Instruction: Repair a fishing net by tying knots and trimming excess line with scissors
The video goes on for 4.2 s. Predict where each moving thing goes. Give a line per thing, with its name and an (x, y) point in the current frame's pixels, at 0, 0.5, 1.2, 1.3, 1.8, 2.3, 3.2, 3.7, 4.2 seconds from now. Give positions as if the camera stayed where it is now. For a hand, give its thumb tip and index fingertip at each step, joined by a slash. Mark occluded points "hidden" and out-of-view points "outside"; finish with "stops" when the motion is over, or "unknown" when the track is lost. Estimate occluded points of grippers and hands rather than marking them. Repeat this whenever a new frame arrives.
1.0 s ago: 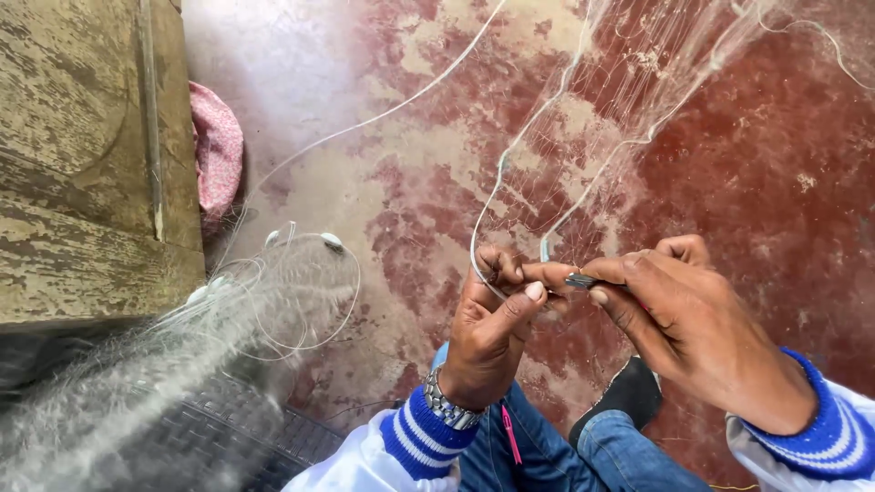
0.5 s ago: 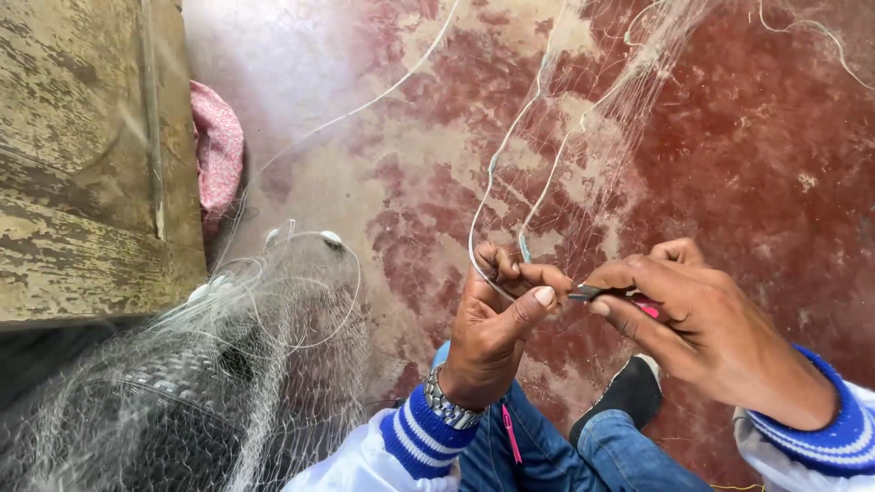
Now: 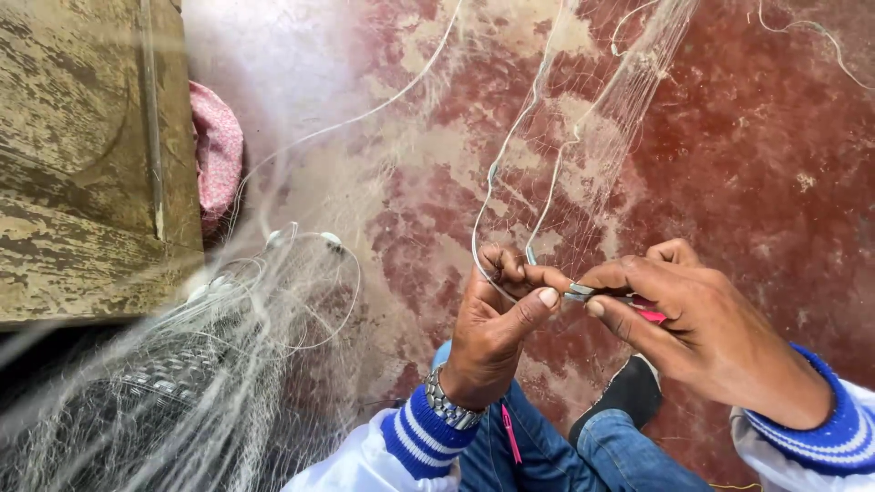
left hand: (547, 302)/(515, 276) (545, 300)/(516, 276) (548, 299)/(517, 277) (550, 301)/(519, 277) (547, 299)/(520, 277) (549, 300)/(522, 275) (550, 302)/(527, 271) stops

